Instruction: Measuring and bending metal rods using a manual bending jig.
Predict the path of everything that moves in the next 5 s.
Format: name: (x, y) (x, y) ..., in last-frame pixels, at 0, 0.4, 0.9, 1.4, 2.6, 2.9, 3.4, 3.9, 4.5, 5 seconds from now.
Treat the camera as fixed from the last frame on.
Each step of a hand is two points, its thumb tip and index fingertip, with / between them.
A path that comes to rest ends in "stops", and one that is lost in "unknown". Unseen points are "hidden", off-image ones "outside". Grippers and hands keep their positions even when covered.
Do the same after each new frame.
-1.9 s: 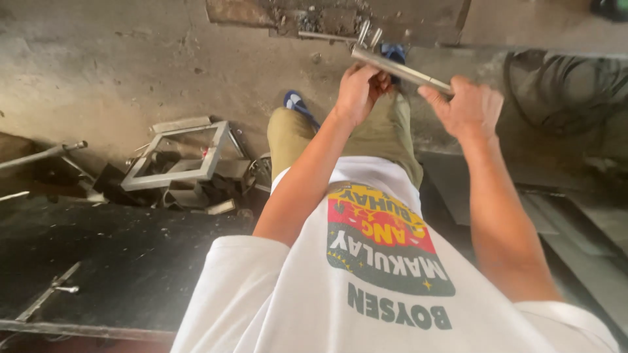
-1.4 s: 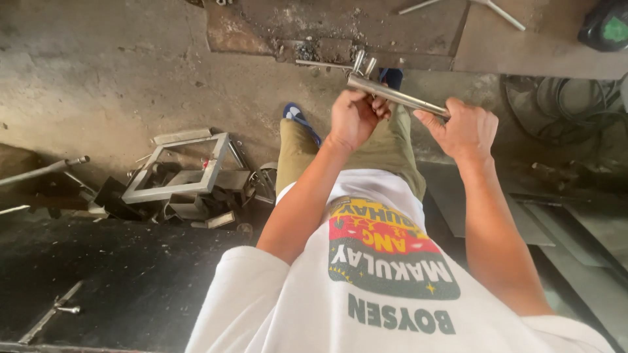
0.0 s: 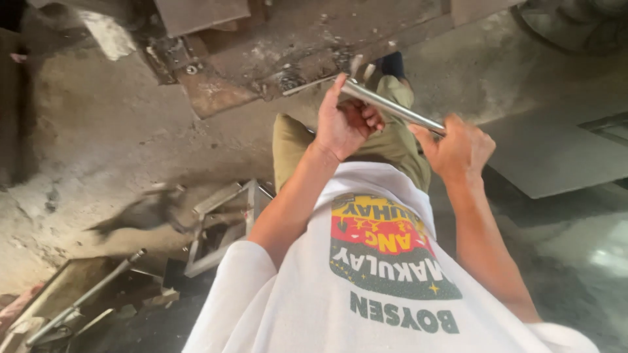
steel bending lever with two pins: (398, 110) (422, 110) (445, 101) (465, 91) outside stops
thin bent metal rod: (329, 78) (353, 88) (371, 91) (388, 75) outside outside outside outside outside (414, 44)
left hand: (339, 75)/(365, 101) (340, 92)/(378, 107) (359, 97)/(394, 111) (381, 84)/(408, 97) (504, 24)/(497, 25) (473, 72)/(456, 80) outside outside (521, 23)/(521, 35) (433, 68)/(436, 70)
right hand: (411, 126)/(446, 137) (425, 128)/(457, 131) (454, 114)/(486, 109) (471, 110)/(498, 109) outside/(471, 19) outside outside outside outside/(491, 2) (412, 45)/(409, 52)

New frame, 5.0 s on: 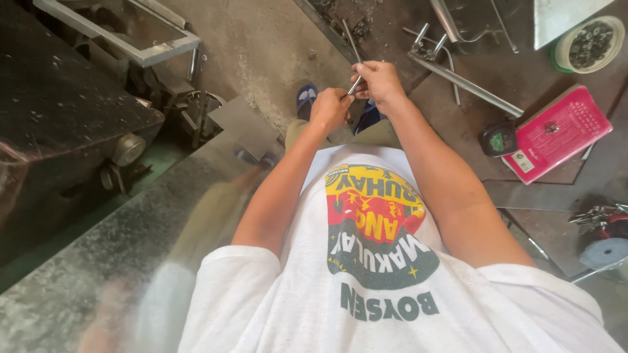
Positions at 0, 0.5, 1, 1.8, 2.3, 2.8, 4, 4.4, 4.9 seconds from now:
steel bending lever with two pins: (464, 83) (464, 83) (464, 83) (464, 83) (434, 75) (432, 77) (392, 57) (377, 63) (373, 56)
thin bent metal rod: (360, 67) (354, 57) (349, 55) (337, 56) stops
left hand: (352, 96)/(352, 102) (347, 89)/(345, 99) (345, 80)/(351, 91) (337, 63)/(346, 74) (335, 64)/(344, 77) stops
right hand: (358, 66)/(352, 70) (348, 55)/(346, 59) (352, 49)/(347, 64) (427, 67)/(430, 66) (460, 99)/(472, 91) (460, 103)/(472, 94) (404, 86)/(421, 98) (393, 89)/(410, 101) (402, 77)/(414, 83)

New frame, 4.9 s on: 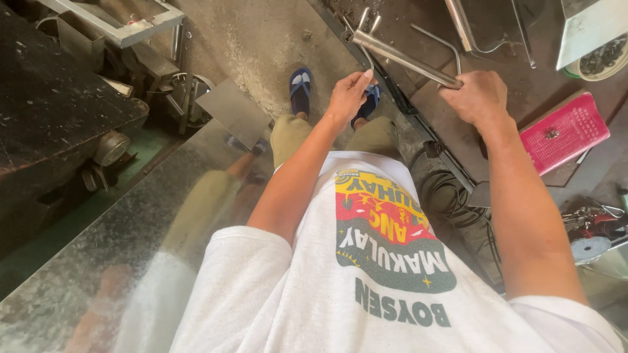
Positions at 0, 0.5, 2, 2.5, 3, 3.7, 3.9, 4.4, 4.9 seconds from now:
steel bending lever with two pins: (412, 63) (407, 58) (351, 35) outside (369, 20) (393, 38) (392, 42) (407, 10) (385, 36)
thin bent metal rod: (371, 63) (370, 63) (321, 44) (325, 18) (317, 18) (352, 35) (355, 37) (363, 13) (364, 11)
left hand: (370, 72)/(376, 86) (369, 71)/(375, 85) (330, 33)/(326, 55) (339, 7)/(317, 28) (335, 16)/(311, 31) (363, 33)/(342, 48) (367, 35)/(343, 51) (368, 14)/(341, 35) (370, 18)/(341, 22)
right hand: (442, 88)/(453, 94) (447, 85)/(455, 92) (393, 74)/(393, 72) (404, 67)/(406, 73) (385, 90)/(389, 81) (405, 87)/(408, 88) (403, 89)/(405, 91) (409, 78)/(411, 69) (395, 93)/(391, 93)

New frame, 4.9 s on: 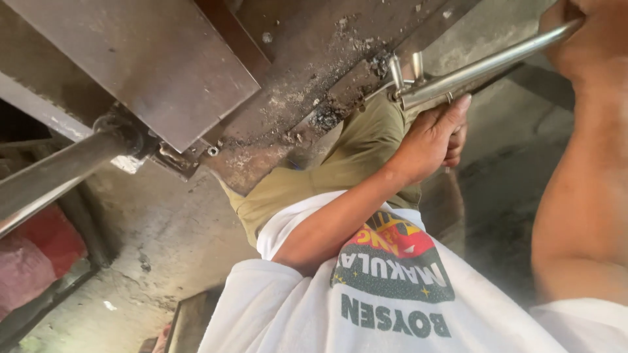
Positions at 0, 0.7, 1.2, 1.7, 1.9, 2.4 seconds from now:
steel bending lever with two pins: (491, 63) (489, 87) (494, 91) (487, 47) (474, 83) (498, 62)
thin bent metal rod: (449, 97) (454, 109) (465, 118) (459, 78) (443, 107) (474, 63)
left hand: (464, 96)/(445, 129) (463, 112)/(453, 146) (472, 120)/(457, 150) (467, 91)/(464, 115) (447, 121)/(439, 149) (446, 101)/(432, 107)
right hand: (573, 27)/(567, 33) (564, 71)/(562, 79) (560, 83)/(560, 81) (533, 52)/(548, 47) (541, 72)/(541, 78) (525, 97)/(530, 99)

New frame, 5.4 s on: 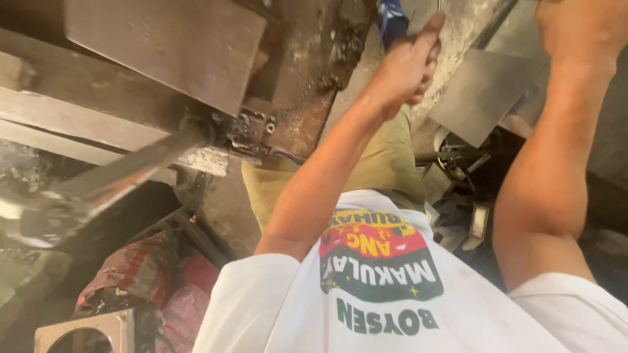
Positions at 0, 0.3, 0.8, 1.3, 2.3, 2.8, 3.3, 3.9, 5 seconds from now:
steel bending lever with two pins: hidden (486, 14) (480, 12) (490, 5) (442, 62) (438, 22) (440, 71) (452, 46) (452, 23)
thin bent metal rod: (439, 6) (435, 27) (432, 28) (444, 20) (400, 66) (421, 86) (408, 131) (410, 134) (349, 103)
left hand: (438, 17)/(427, 62) (437, 42)/(429, 79) (434, 45)/(432, 78) (439, 46)/(453, 72) (404, 89)/(410, 92) (401, 139)/(402, 128) (386, 151)/(385, 140) (391, 153)/(401, 155) (362, 133)/(354, 140)
right hand: (583, 14)/(587, 7) (564, 17)/(564, 17) (551, 5)/(555, 3) (568, 0)/(565, 10) (497, 68)/(505, 71) (425, 95)/(434, 89) (422, 138)/(426, 131) (436, 132)/(442, 131) (465, 101)/(485, 94)

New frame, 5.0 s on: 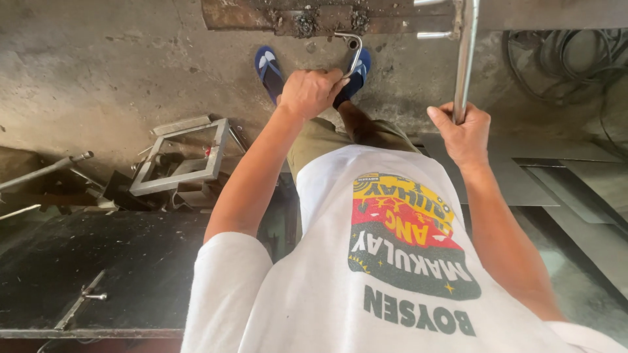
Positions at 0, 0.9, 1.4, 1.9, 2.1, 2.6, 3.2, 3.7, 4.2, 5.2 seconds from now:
steel bending lever with two pins: (466, 54) (443, 57) (457, 65) (459, 69) (451, 71) (421, 77) (423, 53) (415, 47) (417, 52) (435, 47)
thin bent metal rod: (358, 49) (396, 91) (395, 78) (396, 69) (396, 67) (398, 78) (399, 74) (398, 73) (399, 73) (416, 66)
left hand: (346, 82)/(332, 84) (394, 99)/(396, 93) (395, 77)/(402, 83) (395, 65)/(405, 73) (393, 64)/(403, 71) (393, 69)/(402, 77) (394, 65)/(404, 74) (394, 64)/(403, 71) (394, 62)/(407, 66) (420, 50)/(427, 74)
right hand: (432, 111)/(440, 117) (402, 109)/(397, 115) (416, 121)/(420, 128) (420, 124)/(427, 131) (418, 127)/(427, 135) (439, 104)/(468, 110) (477, 49)/(497, 39) (457, 21)/(475, 23) (474, 24)/(476, 26) (497, 20)/(501, 18)

